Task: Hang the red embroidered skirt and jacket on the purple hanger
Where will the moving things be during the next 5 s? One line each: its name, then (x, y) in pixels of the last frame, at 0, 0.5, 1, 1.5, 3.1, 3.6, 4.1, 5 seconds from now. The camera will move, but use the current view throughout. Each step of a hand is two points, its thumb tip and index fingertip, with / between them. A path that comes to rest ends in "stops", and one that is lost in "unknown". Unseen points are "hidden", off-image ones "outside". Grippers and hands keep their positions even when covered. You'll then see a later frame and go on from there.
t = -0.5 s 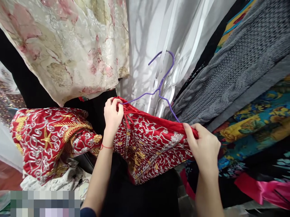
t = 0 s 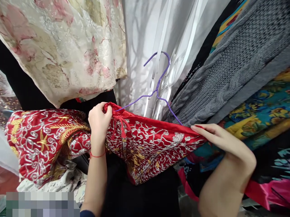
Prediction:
red embroidered skirt: (150, 143) (151, 134) (143, 135) (136, 131) (149, 143) stops
red and gold embroidered jacket: (48, 143) (48, 143) (48, 143) (48, 143) (43, 147) (93, 135) (85, 139) (120, 136)
left hand: (109, 107)/(111, 108) (106, 99)/(108, 100) (107, 105)/(109, 106) (106, 107)/(112, 105) (68, 141)/(65, 134) (58, 118)/(56, 128) (21, 66)/(35, 86) (116, 107)/(108, 96)
right hand: (190, 126)/(195, 134) (214, 104)/(207, 118) (191, 103)/(189, 116) (183, 104)/(181, 115) (25, 148)/(23, 147) (104, 94)/(108, 97) (106, 122)/(104, 126) (129, 74)/(127, 73)

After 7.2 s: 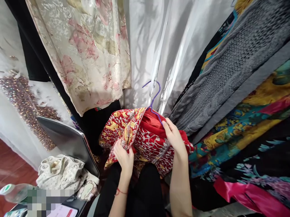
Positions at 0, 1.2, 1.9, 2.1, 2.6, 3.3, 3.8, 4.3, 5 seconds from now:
red embroidered skirt: (153, 142) (148, 143) (148, 144) (143, 142) (146, 146) (155, 154) (163, 155) (154, 139) (142, 124)
red and gold embroidered jacket: (123, 130) (105, 140) (112, 141) (108, 140) (109, 139) (116, 137) (127, 130) (134, 135) (138, 136)
left hand: (128, 144)/(121, 136) (105, 121)/(97, 115) (105, 116)/(102, 118) (109, 112)/(105, 116) (112, 109)/(111, 113) (123, 151)/(117, 154) (174, 146)/(169, 148) (172, 136)/(175, 134) (166, 145)/(169, 142)
right hand: (162, 121)/(161, 127) (168, 117)/(171, 124) (175, 122)/(177, 129) (168, 127)/(172, 130) (180, 125)/(177, 124) (204, 140)/(199, 133) (194, 154)/(191, 153) (197, 154)/(194, 153) (184, 118)/(178, 123)

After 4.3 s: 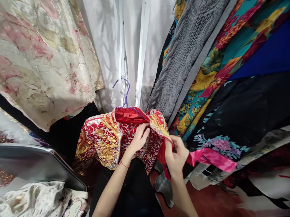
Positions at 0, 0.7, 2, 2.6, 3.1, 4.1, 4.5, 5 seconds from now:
red embroidered skirt: (134, 136) (124, 155) stops
red and gold embroidered jacket: (113, 137) (118, 137) (128, 139) (125, 137) (122, 139) (120, 141) (124, 140) (121, 141)
left hand: (148, 129)/(151, 127) (145, 138)/(147, 135) (126, 143)/(128, 142) (127, 143)/(126, 144) (120, 143)/(112, 145) (126, 159)/(125, 167) (124, 148)/(125, 149) (118, 157)/(116, 161)
right hand: (167, 138)/(165, 139) (153, 111)/(151, 116) (166, 137)/(164, 139) (160, 135)/(162, 128) (153, 117)/(152, 118) (131, 121)/(136, 117) (133, 118)/(137, 117) (135, 122)/(137, 117)

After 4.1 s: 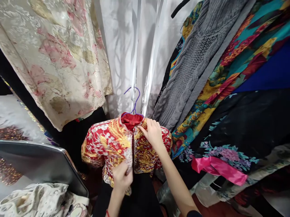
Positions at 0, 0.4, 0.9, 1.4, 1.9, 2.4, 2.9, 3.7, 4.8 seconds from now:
red and gold embroidered jacket: (127, 145) (130, 144) (128, 145) (129, 141) (130, 140) (131, 141) (130, 140) (132, 140) (132, 140)
left hand: (132, 163)/(131, 172) (130, 152)/(131, 153) (123, 161)/(121, 166) unknown
right hand: (138, 125)/(144, 122) (141, 123)/(144, 122) (142, 127)/(145, 122) (139, 168)/(138, 167) (142, 172)/(141, 171) (139, 170)/(140, 171) (132, 174)/(132, 174) (131, 179)/(130, 179) (132, 179)/(132, 180)

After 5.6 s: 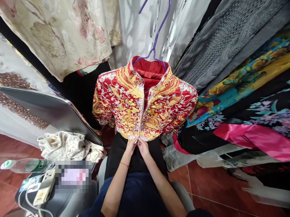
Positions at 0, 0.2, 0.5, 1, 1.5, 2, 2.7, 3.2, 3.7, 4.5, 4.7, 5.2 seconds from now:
left hand: (138, 136)/(137, 136) (138, 137)/(137, 136) (137, 136)/(136, 136) (138, 136)/(136, 135) (136, 138)/(134, 134) (135, 138)/(135, 136) (136, 139)/(135, 136) (135, 138)/(134, 137) (136, 139)/(134, 141) (140, 126)/(139, 129) (141, 128)/(140, 130) (143, 133)/(143, 134)
right hand: (138, 137)/(139, 139) (140, 137)/(138, 138) (139, 136)/(138, 135) (138, 135)/(137, 138) (135, 138)/(136, 140) (135, 138)/(136, 140) (136, 138)/(135, 141) (135, 138)/(136, 140) (139, 124)/(138, 125) (141, 122)/(140, 123) (143, 119)/(142, 120) (147, 105)/(146, 106)

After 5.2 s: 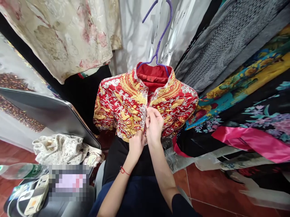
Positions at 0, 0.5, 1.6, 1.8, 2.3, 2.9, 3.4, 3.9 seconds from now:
left hand: (143, 136)/(143, 136) (141, 124)/(141, 125) (118, 71)/(117, 76) (117, 66)/(115, 75) (113, 76)/(109, 87) (115, 80)/(112, 90) (116, 82)/(113, 92) (117, 89)/(116, 95)
right hand: (149, 108)/(147, 109) (148, 94)/(146, 97) (180, 83)/(178, 86) (179, 78)/(180, 86) (177, 86)/(179, 97) (148, 99)/(151, 103) (146, 98)/(143, 107) (146, 115)/(146, 123)

